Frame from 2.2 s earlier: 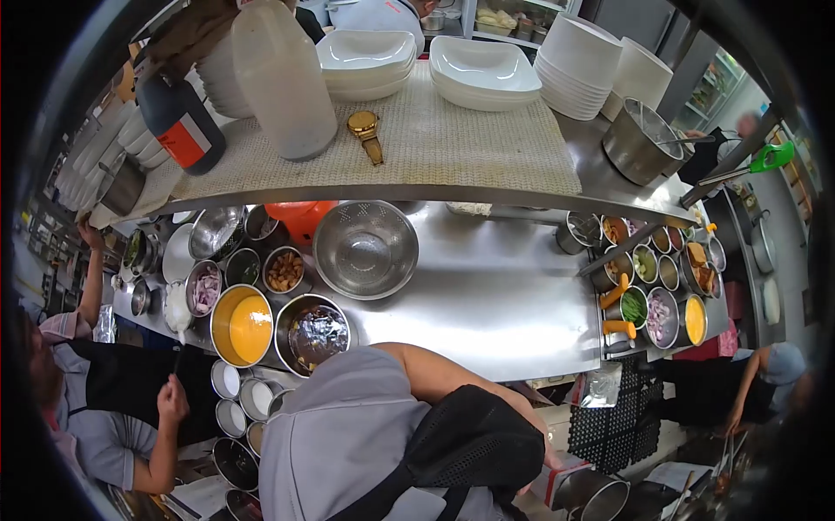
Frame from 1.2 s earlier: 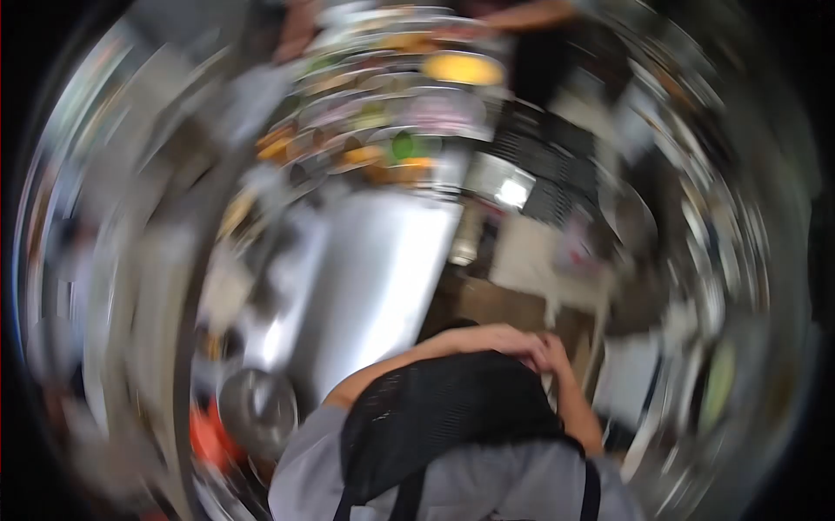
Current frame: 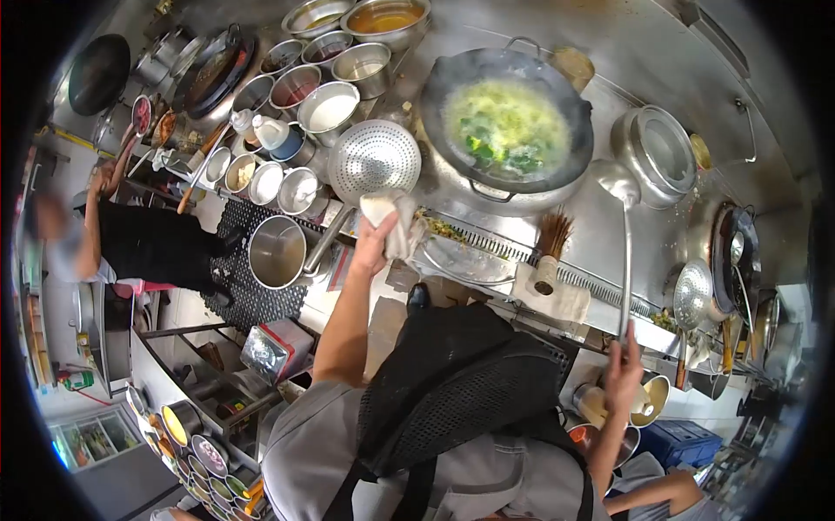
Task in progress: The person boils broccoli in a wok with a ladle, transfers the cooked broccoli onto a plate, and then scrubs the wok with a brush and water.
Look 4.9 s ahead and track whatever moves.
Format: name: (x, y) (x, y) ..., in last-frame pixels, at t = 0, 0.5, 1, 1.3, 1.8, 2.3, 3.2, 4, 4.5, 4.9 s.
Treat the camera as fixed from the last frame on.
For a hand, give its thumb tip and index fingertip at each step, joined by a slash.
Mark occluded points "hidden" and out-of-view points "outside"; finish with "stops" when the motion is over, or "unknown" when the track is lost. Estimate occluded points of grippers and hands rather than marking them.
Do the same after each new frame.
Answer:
black wok: (506, 120) (493, 112) (513, 118) (519, 121) (509, 119) (496, 122) (442, 149) (450, 125) (489, 106) (502, 127)
long steel ladle with wooden grip: (628, 254) (548, 189) (531, 167) (565, 197) (583, 206) (558, 161) (494, 112) (400, 37) (531, 28) (577, 112)
white cloth: (391, 219) (475, 206) (479, 197) (476, 199) (481, 200) (466, 200) (414, 247) (409, 240) (437, 231) (479, 209)
broccoli florets: (506, 130) (506, 130) (503, 130) (519, 140) (504, 117) (502, 135) (403, 160) (381, 165) (374, 173) (374, 173)
left hand: (397, 217)/(392, 204) (456, 178)/(476, 190) (486, 181)/(489, 186) (486, 183)/(486, 184) (489, 186)/(491, 185) (460, 187)/(462, 186) (398, 235)/(408, 233) (397, 230)/(408, 226) (433, 220)/(444, 221) (481, 196)/(483, 194)
right hand: (615, 343)/(632, 320) (568, 253)/(574, 226) (556, 219)/(559, 197) (592, 266)/(595, 240) (567, 297)/(582, 278) (539, 226)/(565, 208) (511, 167)/(523, 131) (445, 53)/(438, 41) (575, 68)/(548, 22) (585, 206)/(600, 179)

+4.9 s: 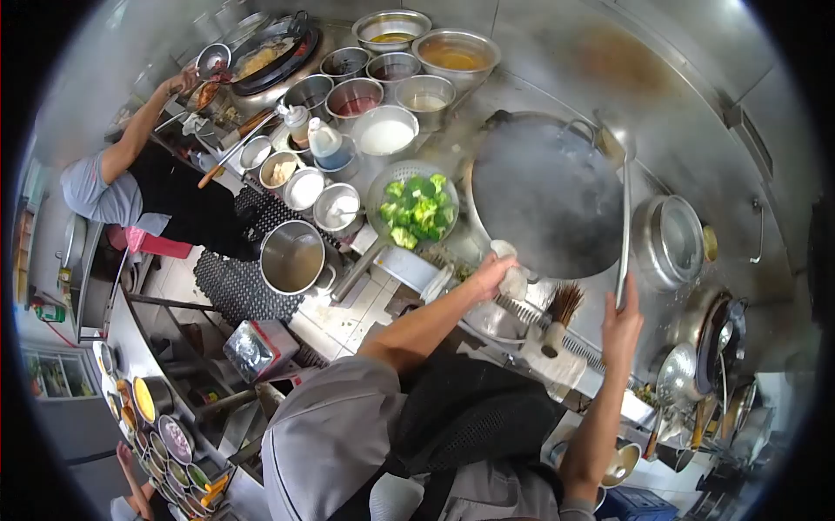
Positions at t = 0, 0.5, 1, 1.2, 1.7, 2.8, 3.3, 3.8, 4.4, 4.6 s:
long steel ladle with wooden grip: (626, 208) (473, 68) (498, 80) (562, 167) (597, 255) (424, 101) (454, 106) (553, 200) (532, 188) (503, 174)
white cloth: (509, 268) (469, 272) (446, 284) (439, 281) (432, 274) stops
left hand: (518, 260)/(519, 257) (464, 258)/(449, 244) (423, 283)/(425, 265) (421, 281)/(421, 257) (421, 279)/(412, 260) (393, 256)/(396, 229) (349, 198)/(345, 177) (386, 144)/(388, 130) (393, 152)/(389, 129) (391, 151)/(390, 130)
right hand: (612, 293)/(630, 271) (474, 90)/(477, 88) (507, 118)/(517, 107) (571, 241)/(580, 215) (586, 337)/(600, 313) (435, 106)/(440, 110) (479, 123)/(473, 122) (565, 239)/(567, 232) (533, 256)/(546, 237) (510, 238)/(520, 219)

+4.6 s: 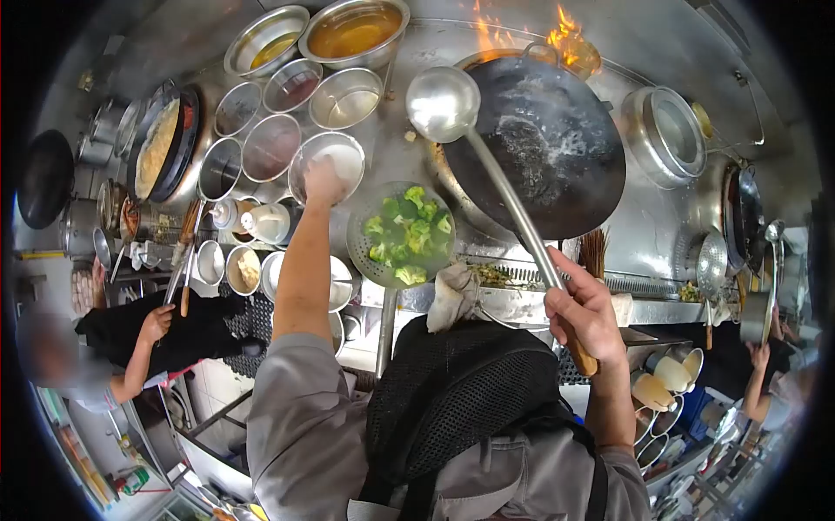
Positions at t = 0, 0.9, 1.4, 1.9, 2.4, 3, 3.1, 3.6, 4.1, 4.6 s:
long steel ladle with wooden grip: (509, 202) (456, 242) (555, 229) (588, 217) (605, 231) (605, 230) (607, 208) (631, 205) (611, 221) (675, 272)
perforated steel strainer with handle: (401, 234) (401, 234) (401, 234) (401, 234) (401, 234) (406, 246) (410, 247) (482, 155) (392, 194) (397, 228)
broccoli florets: (407, 233) (407, 233) (407, 233) (407, 233) (407, 233) (414, 244) (420, 244) (493, 156) (557, 179) (557, 179)
left hand: (344, 183)/(329, 160) (388, 133)/(379, 128) (331, 185)/(327, 173) (340, 199)/(341, 182) (353, 341)/(346, 341) (433, 348)/(434, 347) (442, 355)/(442, 353) (506, 290)/(486, 278) (454, 319)/(436, 314) (444, 318)/(426, 300)
right hand: (551, 294)/(549, 252) (509, 296)/(491, 260) (577, 292)/(572, 261) (592, 285)/(601, 259) (604, 286)/(614, 258) (617, 274)/(615, 249) (613, 267)/(616, 242) (631, 255)/(636, 230) (633, 262)/(631, 239) (707, 330)/(702, 304)

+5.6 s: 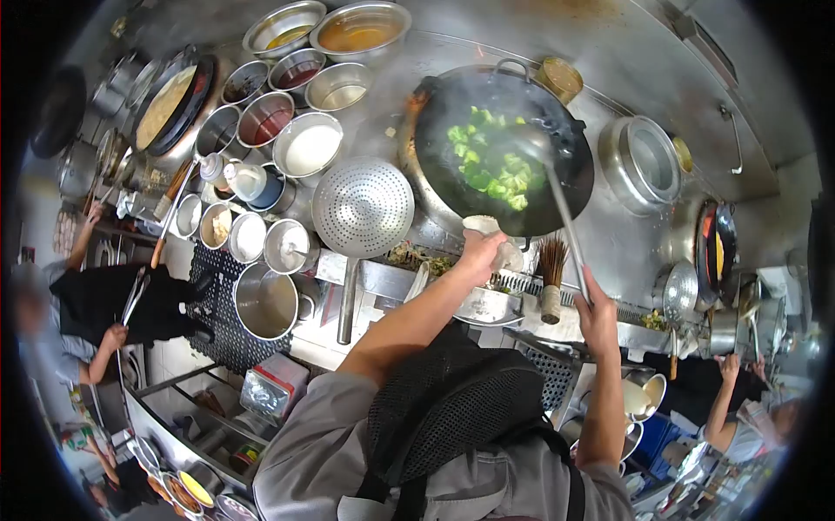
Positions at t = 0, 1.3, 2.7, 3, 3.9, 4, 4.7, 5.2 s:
black wok: (504, 152) (504, 146) (497, 212) (500, 218) (501, 217) (506, 189) (506, 204) (506, 167)
long steel ladle with wooden grip: (564, 215) (363, 112) (558, 281) (583, 320) (584, 322) (582, 292) (593, 320) (570, 283)
white cloth: (493, 241) (478, 224) (482, 322) (480, 321) (484, 320) (503, 270) (508, 299) (493, 248)
broccoli florets: (493, 159) (445, 128) (531, 167) (523, 218) (522, 221) (514, 212) (520, 229) (505, 180)
left hand: (503, 234)/(492, 227) (496, 225)/(473, 216) (503, 315)/(492, 296) (500, 306)/(499, 298) (502, 300)/(500, 291) (510, 271)/(508, 267) (518, 294)/(516, 289) (506, 250)/(495, 245)
right hand: (582, 295)/(589, 265) (393, 128)/(388, 119) (582, 351)/(586, 323) (624, 381)/(620, 345) (632, 390)/(625, 354) (619, 359)/(615, 325) (643, 386)/(636, 349) (589, 370)/(598, 341)

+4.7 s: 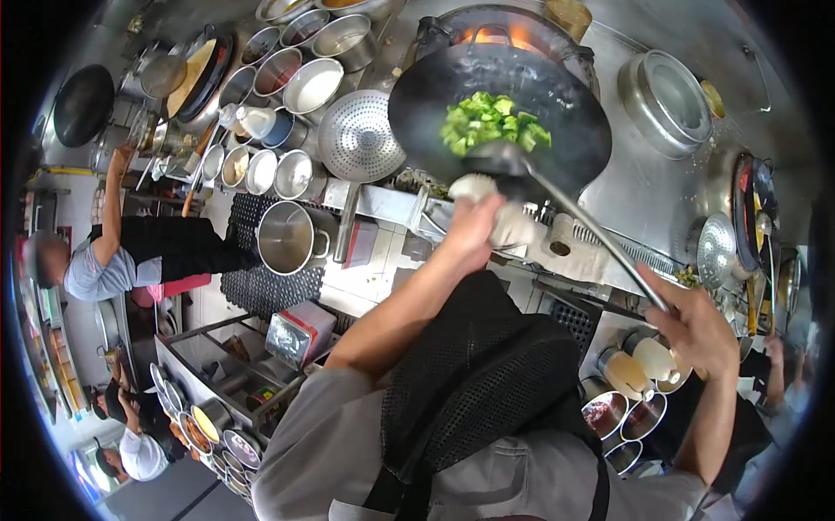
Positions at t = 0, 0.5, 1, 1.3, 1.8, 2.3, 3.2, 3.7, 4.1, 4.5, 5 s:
black wok: (500, 120) (502, 87) (492, 67) (482, 64) (484, 61) (492, 93) (494, 98) (490, 102) (495, 59) (491, 54) (486, 86)
long steel ladle with wooden grip: (581, 219) (559, 185) (466, 15) outside (470, 5) (557, 209) (557, 180) (562, 162) (652, 41) (550, 132) (518, 156)
white cloth: (498, 211) (487, 163) (485, 152) (477, 148) (480, 147) (481, 178) (489, 186) (473, 182) (481, 158) (464, 184) (458, 161)
broccoli florets: (493, 125) (488, 90) (481, 68) (472, 67) (472, 67) (487, 98) (489, 106) (482, 88) (483, 40) (496, 15) (474, 71)
left hand: (499, 196)/(500, 194) (493, 158)/(486, 157) (490, 144)/(471, 144) (485, 141)/(467, 135) (489, 142)/(470, 142) (486, 163)/(490, 163) (490, 178)/(493, 177) (479, 167)/(484, 169) (483, 139)/(489, 134) (469, 170)/(455, 143) (465, 156)/(468, 155)
right hand: (652, 316)/(640, 260) (589, 296)/(597, 257) (499, 80)/(501, 52) (388, 4)/outside (503, 76)/(507, 43) (620, 305)/(617, 258) (616, 263)/(608, 222) (586, 286)/(598, 247) (644, 209)/(673, 166) (567, 194)/(568, 167) (533, 209)/(538, 188)

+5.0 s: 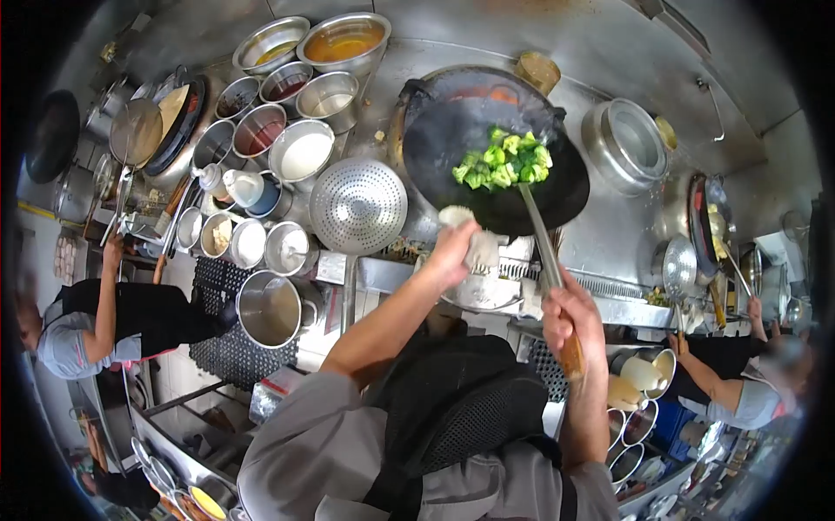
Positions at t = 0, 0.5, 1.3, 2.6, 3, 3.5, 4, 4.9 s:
black wok: (496, 165) (477, 150) (486, 158) (553, 381) (556, 396) (617, 450) (643, 481) outside
long steel ladle with wooden grip: (543, 241) (553, 257) (557, 243) outside outside outside outside outside
white cloth: (471, 238) (431, 256) (449, 260) (437, 273) (466, 292) (543, 363) (595, 408) (583, 478)
broccoli florets: (502, 160) (516, 183) (516, 167) (622, 459) outside outside stops
left hand: (478, 234)/(479, 232) (439, 252)/(428, 227) (461, 256)/(462, 241) (446, 289)/(451, 294) (475, 293)/(481, 304) (554, 370)/(560, 374) (603, 416)/(604, 420) (592, 484)/(592, 485)
right hand: (563, 288)/(557, 266) (581, 296)/(570, 274) (580, 291)/(569, 265) outside outside outside outside outside

